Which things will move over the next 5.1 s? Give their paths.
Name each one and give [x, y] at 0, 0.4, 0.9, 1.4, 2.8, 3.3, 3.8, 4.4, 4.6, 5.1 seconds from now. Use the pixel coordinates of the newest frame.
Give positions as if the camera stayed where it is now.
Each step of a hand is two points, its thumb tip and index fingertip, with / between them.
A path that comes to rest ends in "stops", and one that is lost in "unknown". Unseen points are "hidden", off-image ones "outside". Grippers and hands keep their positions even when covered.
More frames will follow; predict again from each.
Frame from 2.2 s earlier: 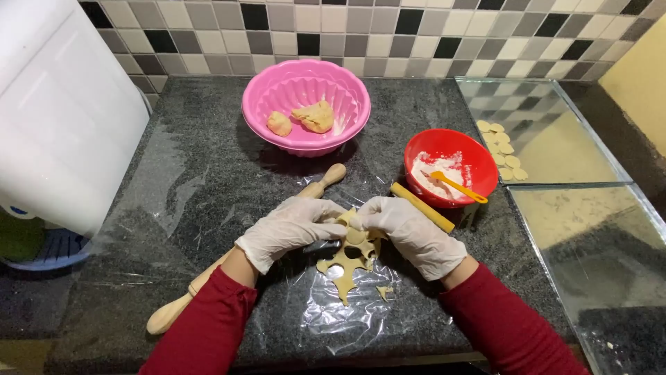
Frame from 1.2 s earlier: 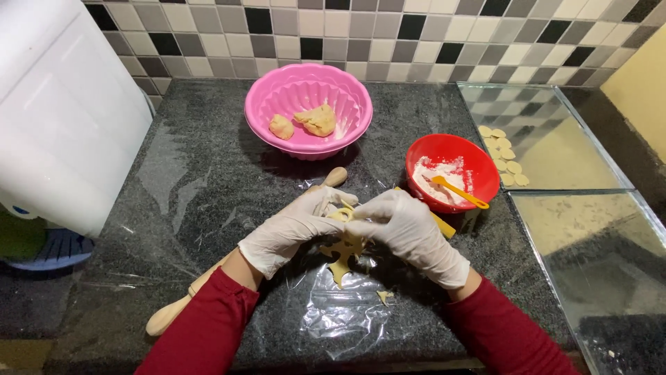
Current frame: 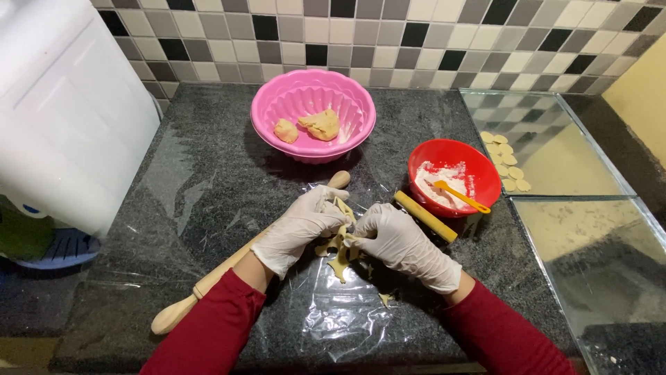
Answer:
dough sheet with cut-out holes: [341, 242] [345, 245] [342, 263] [338, 253] [345, 258] stops
left hand: [356, 219]/[353, 191] [355, 233]/[359, 195] [355, 247]/[359, 200] [355, 232]/[354, 193] [359, 266]/[370, 218] [371, 261]/[379, 208] [366, 252]/[376, 212] [363, 275]/[368, 221] [374, 251]/[375, 206] [371, 235]/[370, 209]
right hand: [348, 244]/[350, 239] [351, 233]/[353, 232] [353, 239]/[354, 238] [351, 253]/[354, 246] [355, 231]/[355, 232] [351, 245]/[357, 242] [351, 228]/[358, 231] [367, 221]/[363, 215] [362, 224]/[357, 216] [363, 225]/[356, 215]

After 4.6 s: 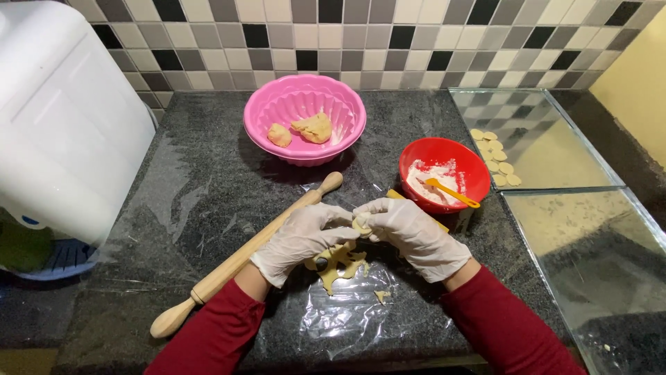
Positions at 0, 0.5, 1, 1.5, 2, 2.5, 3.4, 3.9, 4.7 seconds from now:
dough sheet with cut-out holes: [337, 264] [337, 264] [337, 264] [337, 264] [337, 264] [337, 264] [337, 264] [337, 264] [348, 241]
small round dough disc: [361, 225] [362, 227] [361, 215] [516, 93] [470, 118] [474, 122] stops
left hand: [367, 250]/[368, 206] [363, 233]/[362, 209] [363, 216]/[367, 210] [359, 221]/[363, 216] [349, 216]/[352, 214] [348, 218]/[352, 215] [347, 210]/[355, 203] [346, 189]/[357, 191] [341, 182]/[351, 184]
right hand: [355, 224]/[351, 216] [356, 225]/[349, 216] [362, 219]/[355, 213] [521, 103]/[511, 107] [487, 126]/[480, 126] [503, 124]/[488, 119] [504, 121]/[505, 123] [420, 186]/[411, 174] [342, 241]/[332, 227]

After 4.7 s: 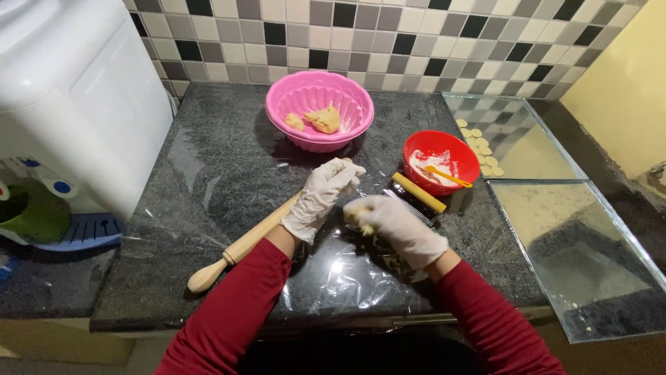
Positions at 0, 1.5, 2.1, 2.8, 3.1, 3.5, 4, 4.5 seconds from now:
dough sheet with cut-out holes: [359, 218] [343, 198] [345, 211] [348, 224] [347, 227] hidden hidden hidden
left hand: [354, 166]/[362, 168] [348, 161]/[355, 178] [362, 179]/[371, 193] [348, 179]/[362, 195] [358, 175]/[369, 196] [336, 159]/[344, 194] [361, 184]/[371, 193] [367, 226]/[361, 239]
right hand: [355, 217]/[344, 207] [364, 258]/[359, 250] [388, 275]/[385, 282] [349, 205]/[333, 206] [348, 211]/[351, 207] [366, 208]/[366, 198] [364, 150]/[363, 152] [313, 147]/[313, 144]

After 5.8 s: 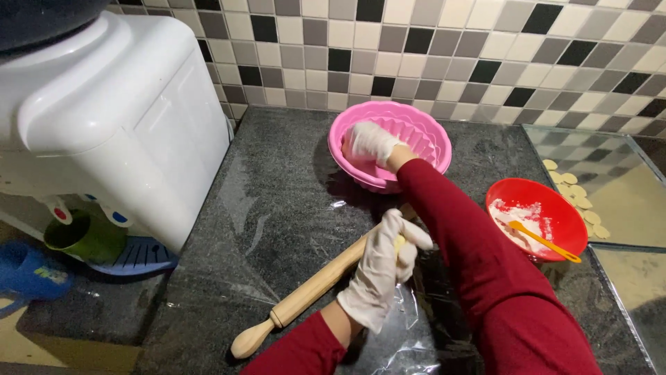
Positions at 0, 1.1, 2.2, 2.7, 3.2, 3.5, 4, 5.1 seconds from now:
dough sheet with cut-out holes: [399, 245] [423, 251] [432, 287] [411, 258] [467, 262] [475, 272] [459, 262] hidden
left hand: [390, 210]/[426, 245] [368, 208]/[417, 203] [451, 244]/[448, 241] [387, 209]/[423, 235] [427, 238]/[444, 191] [387, 216]/[419, 190] [399, 216]/[426, 205] [479, 294]/[460, 284]
right hand: [349, 149]/[355, 161] [487, 203]/[483, 240] [482, 213]/[449, 223] [428, 246]/[410, 228] [463, 242]/[439, 245] [434, 265]/[436, 257] [434, 240]/[426, 222] [450, 225]/[477, 185]

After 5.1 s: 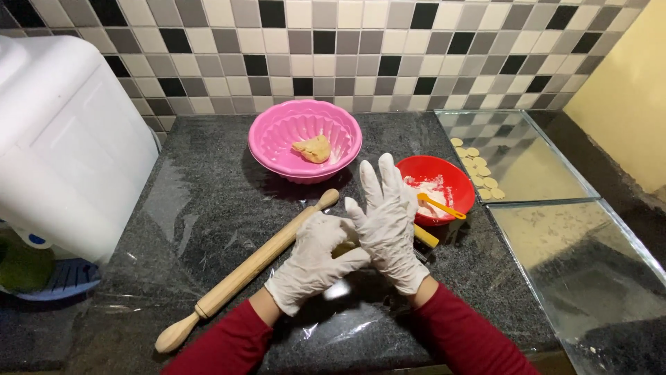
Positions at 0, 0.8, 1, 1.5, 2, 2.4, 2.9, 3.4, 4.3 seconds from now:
dough sheet with cut-out holes: hidden hidden hidden hidden hidden hidden [351, 249] [357, 242] [368, 231]
left hand: [371, 255]/[360, 250] [400, 284]/[380, 266] [392, 275]/[371, 269] [397, 278]/[384, 263] [412, 310]/[398, 299] [374, 253]/[384, 250] [282, 193]/[259, 163] [268, 194]/[231, 160] [287, 202]/[280, 169]
right hand: [348, 201]/[365, 163] [348, 198]/[353, 163] [347, 202]/[350, 168] [336, 207]/[339, 176] [331, 209]/[325, 174] [354, 207]/[347, 198] [289, 275]/[292, 280] [302, 255]/[333, 244] [337, 207]/[347, 214]

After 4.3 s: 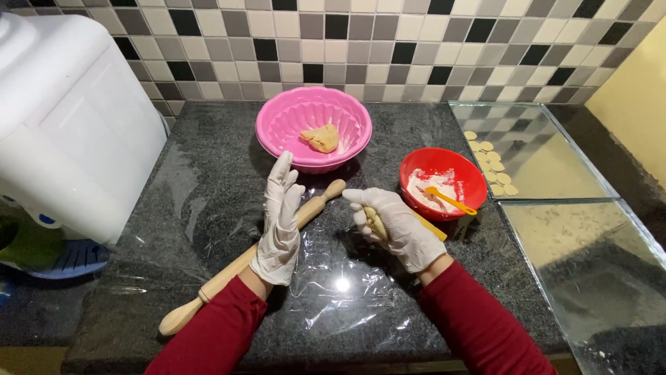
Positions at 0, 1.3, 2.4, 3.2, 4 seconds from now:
dough sheet with cut-out holes: [375, 223] [349, 223] [321, 221] [361, 220] [328, 221]
left hand: [294, 190]/[287, 156] [366, 230]/[355, 192] [310, 184]/[335, 193] [346, 224]/[367, 191] [305, 189]/[333, 193]
right hand: [344, 197]/[354, 204] [339, 186]/[318, 197] [360, 189]/[331, 195] [363, 206]/[343, 188] [342, 207]/[333, 194]

